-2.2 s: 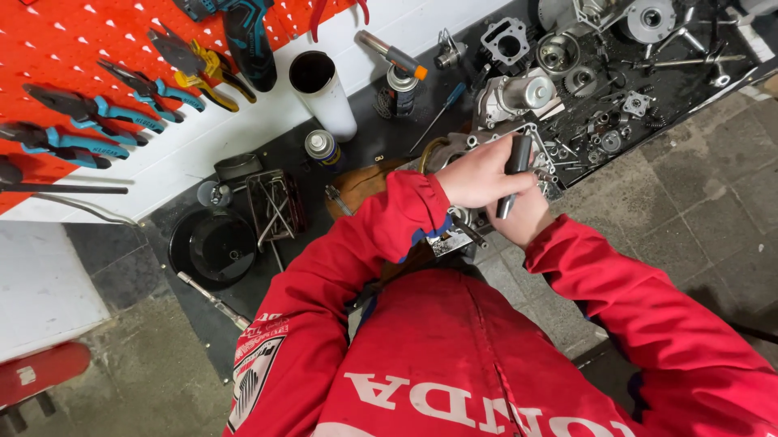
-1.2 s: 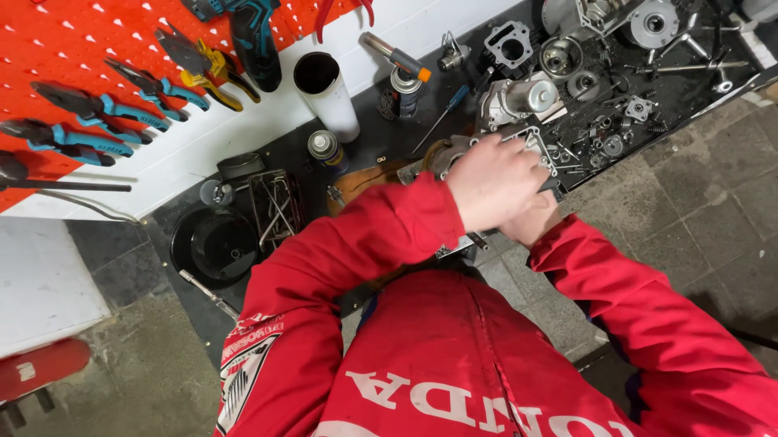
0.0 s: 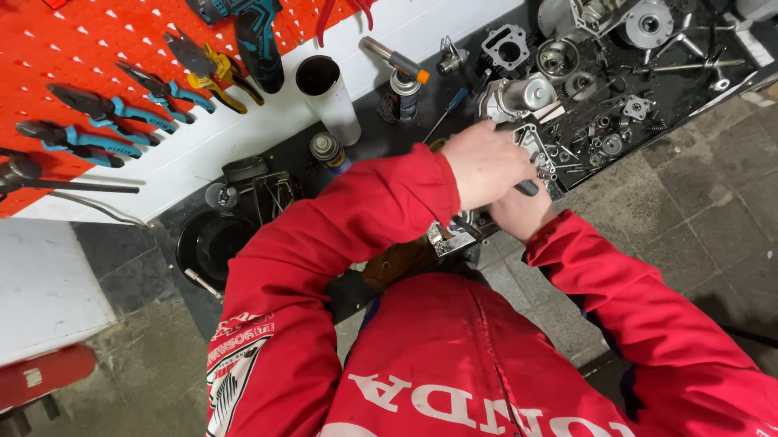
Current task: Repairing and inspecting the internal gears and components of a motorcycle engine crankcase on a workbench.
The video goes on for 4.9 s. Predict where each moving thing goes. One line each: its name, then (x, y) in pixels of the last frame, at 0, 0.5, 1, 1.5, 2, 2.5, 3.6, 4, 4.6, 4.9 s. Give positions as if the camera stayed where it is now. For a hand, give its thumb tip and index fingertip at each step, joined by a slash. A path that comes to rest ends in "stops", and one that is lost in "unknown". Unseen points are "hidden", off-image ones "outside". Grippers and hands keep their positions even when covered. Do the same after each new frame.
T-handle wrench with black grip: (521, 185) (516, 189) (519, 189) (524, 182) (523, 188) (510, 171) (521, 181) (518, 182) (498, 166) (497, 166)
left hand: (509, 177)/(524, 179) (505, 184)/(513, 183) (506, 188)/(532, 183) (532, 204)/(522, 178) (509, 200)/(527, 187) (500, 162)/(542, 126) (506, 196)/(509, 176) (504, 193)/(507, 173) (495, 181)/(539, 143) (490, 171)/(520, 120)
right hand: (492, 190)/(484, 179) (488, 188)/(476, 179) (486, 189)/(477, 180) (489, 194)/(484, 183) (491, 194)/(488, 188) (486, 200)/(501, 200) (488, 196)/(491, 188) (484, 197)/(494, 188) (495, 198)/(492, 182) (492, 198)/(503, 203)

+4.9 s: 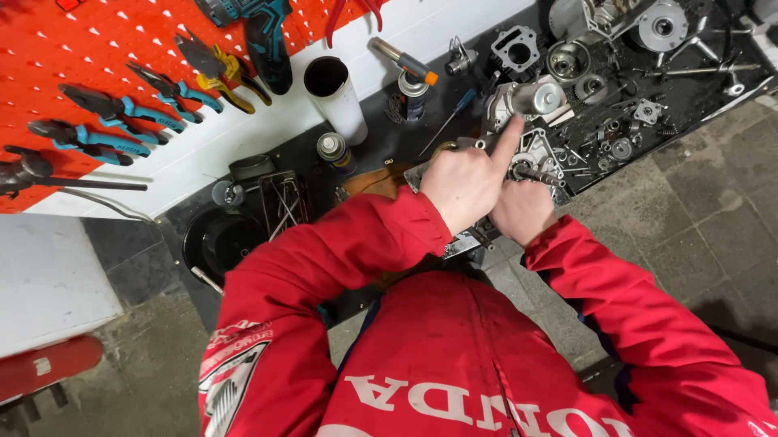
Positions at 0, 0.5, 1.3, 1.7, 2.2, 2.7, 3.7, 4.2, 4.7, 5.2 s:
T-handle wrench with black grip: (502, 172) (501, 172) (501, 195) (501, 207) (506, 200) (511, 201) (525, 161) (522, 183) (518, 209) (497, 219)
left hand: (494, 177)/(525, 126) (485, 191)/(536, 175) (488, 201)/(491, 193) (491, 195)/(492, 186) (496, 190)/(495, 181) (499, 197)/(504, 186) (539, 201)/(547, 160) (501, 202)/(540, 200) (522, 215)/(523, 188) (443, 200)/(444, 177)
right hand: (497, 203)/(508, 208) (495, 199)/(496, 193) (502, 204)/(499, 199) (491, 197)/(488, 187) (488, 192)/(483, 185) (489, 203)/(485, 194) (494, 179)/(497, 151) (496, 198)/(488, 178) (533, 215)/(542, 196) (542, 222)/(512, 202)

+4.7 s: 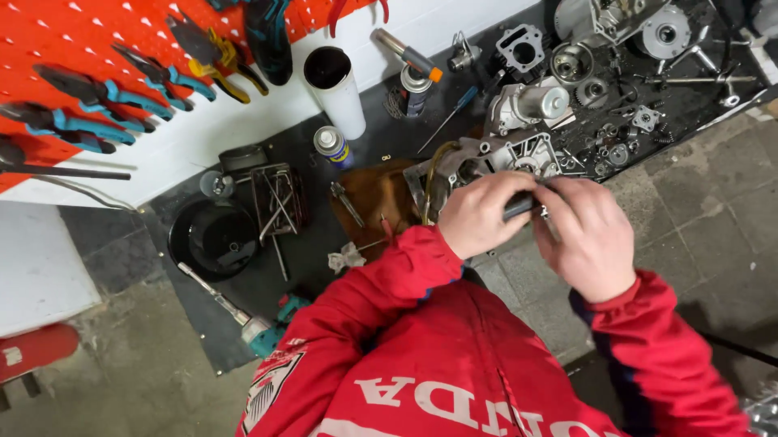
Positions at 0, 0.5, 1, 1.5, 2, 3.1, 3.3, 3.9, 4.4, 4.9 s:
T-handle wrench with black grip: (520, 204) (497, 213) (470, 213) (453, 223) (456, 217) (462, 201) (466, 204) (428, 218) (513, 218) (568, 247)
large yellow-handled combination pliers: (215, 58) (215, 58) (215, 58) (215, 58) (215, 58) (215, 58) (215, 58) (215, 58) (168, 80) (267, 193)
left hand: (523, 210)/(525, 182) (437, 192)/(437, 169) (391, 209)/(394, 206) (427, 223)/(436, 221) (427, 217)/(436, 216) (430, 213)/(440, 214) (428, 214)/(437, 215) (418, 246)/(418, 219) (221, 92)/(201, 92) (291, 223)/(288, 187)
right hand: (537, 210)/(547, 191) (543, 216)/(513, 197) (495, 228)/(485, 208) (478, 245)/(463, 214) (487, 244)/(462, 212) (468, 222)/(476, 198) (469, 227)/(478, 202) (428, 231)/(429, 211) (532, 231)/(529, 217) (590, 262)/(587, 250)

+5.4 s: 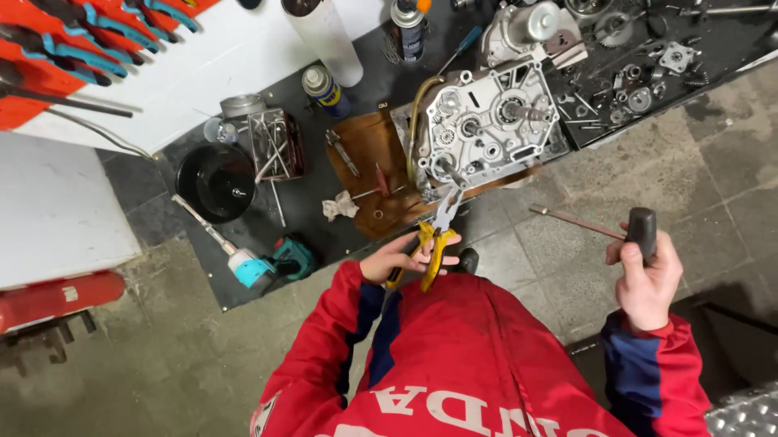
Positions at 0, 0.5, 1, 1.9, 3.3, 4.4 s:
T-handle wrench with black grip: (604, 231) (615, 261) (610, 267) (532, 249) (459, 136) (452, 128)
large yellow-handled combination pliers: (433, 238) (441, 250) (449, 251) (350, 183) (358, 165) (343, 177)
left hand: (412, 270)/(433, 245) (419, 262)/(436, 248) (447, 264)/(459, 241) (363, 202)/(352, 186) (365, 165)/(370, 172) (384, 158)/(384, 152)
right hand: (626, 245)/(625, 233) (635, 276)/(637, 263) (628, 282)/(632, 267) (542, 258)/(547, 241) (464, 152)/(476, 149) (463, 142)/(465, 137)

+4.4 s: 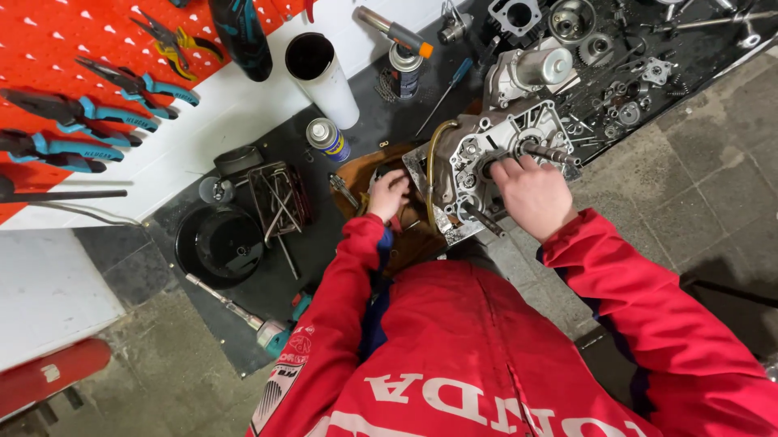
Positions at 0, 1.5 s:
T-handle wrench with black grip: (494, 166) (478, 173)
left hand: (404, 184)/(402, 177) (424, 178)/(432, 188)
right hand: (506, 180)/(509, 175) (474, 182)/(492, 175)

